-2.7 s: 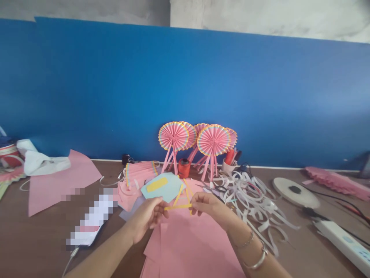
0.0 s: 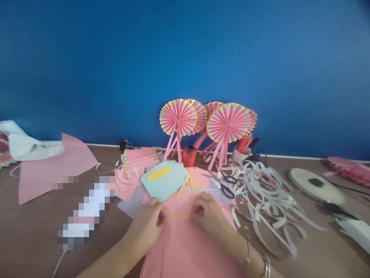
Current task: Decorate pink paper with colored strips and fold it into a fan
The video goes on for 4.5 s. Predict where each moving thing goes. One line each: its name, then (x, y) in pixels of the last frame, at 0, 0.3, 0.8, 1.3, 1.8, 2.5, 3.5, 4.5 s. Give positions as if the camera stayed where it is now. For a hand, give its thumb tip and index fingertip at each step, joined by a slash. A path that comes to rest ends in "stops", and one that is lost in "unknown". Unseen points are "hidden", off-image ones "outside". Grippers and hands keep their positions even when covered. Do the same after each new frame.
yellow paper strip: (183, 186) (183, 186) (183, 186) (183, 186) (188, 183) (198, 210) stops
pink paper sheet: (194, 249) (194, 251) (197, 253) (201, 248) stops
left hand: (159, 217)/(162, 222) (156, 216)/(160, 214) (190, 255)/(199, 242) (189, 250)/(192, 241) (188, 256)/(191, 244) (188, 250)/(190, 244) (186, 244)/(190, 244) (190, 244)/(193, 241)
right hand: (200, 215)/(199, 218) (202, 213)/(201, 207) (202, 211)/(199, 212) (190, 184)/(181, 179) (192, 184)/(189, 188) (210, 208)/(214, 215) (210, 209)/(213, 216) (212, 211)/(212, 218)

